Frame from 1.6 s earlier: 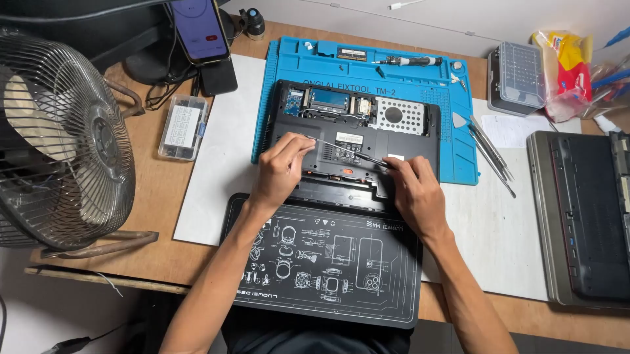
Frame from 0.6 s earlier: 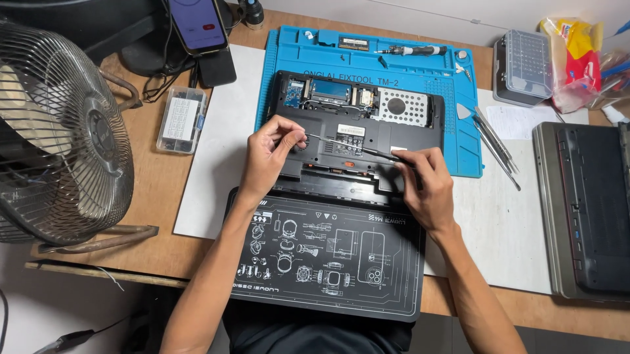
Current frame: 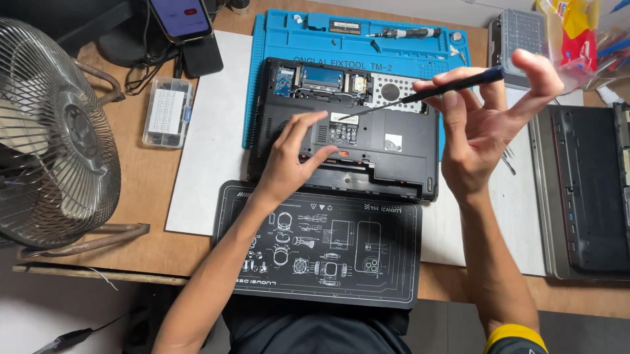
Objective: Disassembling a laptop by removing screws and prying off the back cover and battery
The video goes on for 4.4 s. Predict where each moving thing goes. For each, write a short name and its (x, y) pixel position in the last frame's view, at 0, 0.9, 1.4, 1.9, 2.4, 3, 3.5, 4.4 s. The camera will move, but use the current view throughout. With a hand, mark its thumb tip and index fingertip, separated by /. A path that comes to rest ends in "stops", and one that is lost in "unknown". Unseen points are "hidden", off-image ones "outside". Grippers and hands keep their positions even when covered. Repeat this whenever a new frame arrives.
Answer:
black precision screwdriver with blue cap: (418, 96) (395, 98) (394, 96) (395, 100) (379, 104) (362, 135) (364, 127) (364, 127)
black laptop back cover panel: (623, 148) (623, 148) (623, 148) (623, 148) (623, 148) (623, 148) (623, 148) outside
left hand: (336, 149)/(325, 115) (344, 160)/(339, 142) (345, 160)/(340, 143) (344, 161)/(340, 143) (338, 149)/(332, 135) (336, 151)/(331, 140) (365, 158)/(362, 149) (578, 217)/(592, 203)
right hand: (449, 87)/(513, 64) (402, 90)/(424, 71) (397, 84)/(421, 69) (401, 85)/(423, 72) (396, 99)/(421, 70) (378, 145)/(375, 137) (415, 139)/(416, 118) (622, 211)/outside

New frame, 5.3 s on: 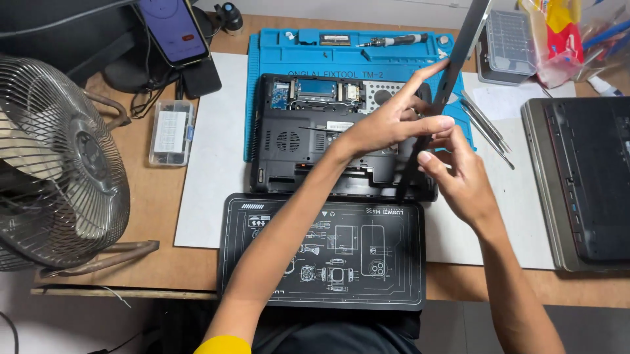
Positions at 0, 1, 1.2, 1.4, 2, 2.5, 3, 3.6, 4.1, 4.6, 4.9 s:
black laptop back cover panel: (445, 88) (286, 67) (283, 58) (292, 53) (313, 61) (316, 70) (308, 67) (286, 58) (289, 56) stops
left hand: (446, 123)/(448, 61) (315, 131)/(330, 68) (322, 122)/(326, 63) (296, 72)/(289, 40) (268, 72)/(273, 61) (266, 77)/(275, 72) (265, 81)/(273, 76) (261, 75)/(268, 72) (259, 72)/(266, 72) (259, 71)/(266, 74) (258, 73)/(267, 78)
right hand: (422, 154)/(426, 137) (337, 135)/(332, 80) (337, 126)/(333, 74) (343, 117)/(341, 67) (352, 118)/(349, 76) (355, 130)/(351, 86) (349, 132)/(350, 87) (340, 113)/(342, 78) (340, 108)/(339, 75) stops

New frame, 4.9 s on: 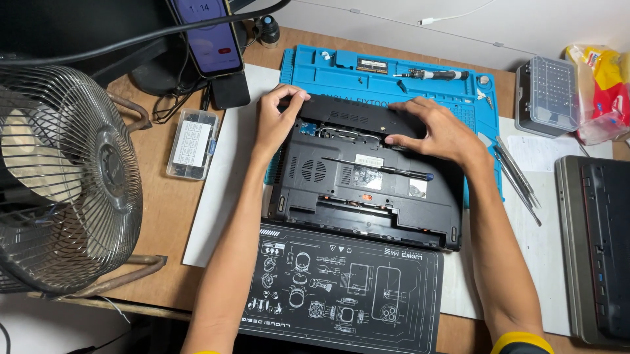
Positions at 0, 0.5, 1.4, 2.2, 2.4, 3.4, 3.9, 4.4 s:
left hand: (303, 92)/(311, 98) (302, 90)/(310, 93) (303, 94)/(310, 91) (309, 103)/(314, 100) (309, 103)/(314, 102) (306, 105)/(313, 100) (305, 102)/(315, 102) (302, 88)/(314, 93)
right hand: (388, 142)/(391, 107) (387, 149)/(388, 109) (391, 154)/(387, 113) (399, 157)/(397, 117) (398, 160)/(396, 119) (392, 162)/(390, 120) (390, 155)/(391, 118) (395, 132)/(394, 113)

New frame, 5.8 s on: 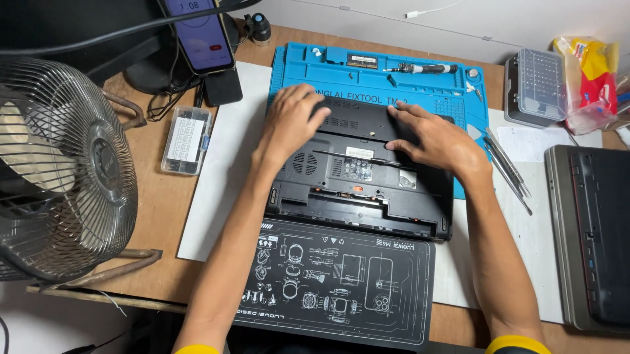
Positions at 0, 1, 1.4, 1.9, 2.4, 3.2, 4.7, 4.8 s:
left hand: (326, 111)/(323, 102) (392, 142)/(399, 119) (392, 144)/(401, 119) (429, 153)/(433, 120) (433, 153)/(444, 121) (432, 150)/(444, 121) (289, 114)/(302, 101) (288, 115)/(302, 102)
right hand: (387, 148)/(389, 113) (430, 150)/(443, 122) (435, 149)/(444, 129) (439, 147)/(445, 128) (438, 147)/(444, 131) (440, 142)/(437, 137) stops

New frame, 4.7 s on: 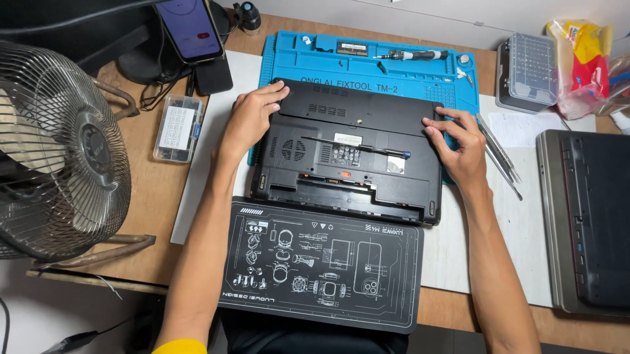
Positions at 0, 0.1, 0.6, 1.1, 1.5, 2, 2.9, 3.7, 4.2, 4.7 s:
black precision screwdriver with blue cap: (362, 148) (362, 148) (362, 148) (362, 148) (362, 148) (362, 148) (362, 148) (381, 92) (358, 61) (357, 66)
left hand: (279, 103)/(291, 89) (277, 103)/(291, 91) (289, 109)/(292, 92) (345, 119)/(349, 93) (387, 128)/(392, 98) (427, 134)/(431, 110) (323, 93)/(328, 95) (293, 74)/(299, 62) (298, 81)/(300, 65) (300, 82)/(301, 66)
right hand: (427, 126)/(425, 119) (427, 126)/(425, 119) (425, 126)/(423, 120) (425, 125)/(423, 119) (430, 126)/(423, 122) (448, 129)/(424, 120) (419, 136)/(420, 123) (397, 102)/(395, 97) (383, 65)/(383, 69) (379, 73)/(380, 71)

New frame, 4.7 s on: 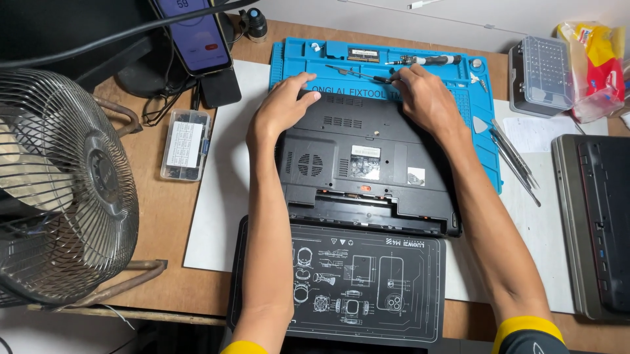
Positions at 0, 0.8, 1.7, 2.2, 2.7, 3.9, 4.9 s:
black precision screwdriver with blue cap: (380, 79) (393, 117) (467, 105) (539, 56) (524, 56) (513, 62) (485, 96)
left hand: (316, 93)/(314, 76) (346, 111)/(355, 92) (371, 83)/(370, 87) (367, 53)/(371, 56) (361, 53)/(366, 58) (388, 91)/(384, 86) (404, 106)/(408, 101)
right hand: (396, 82)/(396, 79) (413, 116)/(403, 117) (420, 90)/(428, 82) (519, 40)/(523, 30) (518, 40)/(524, 31) (527, 22)/outside (426, 70)/(456, 49)

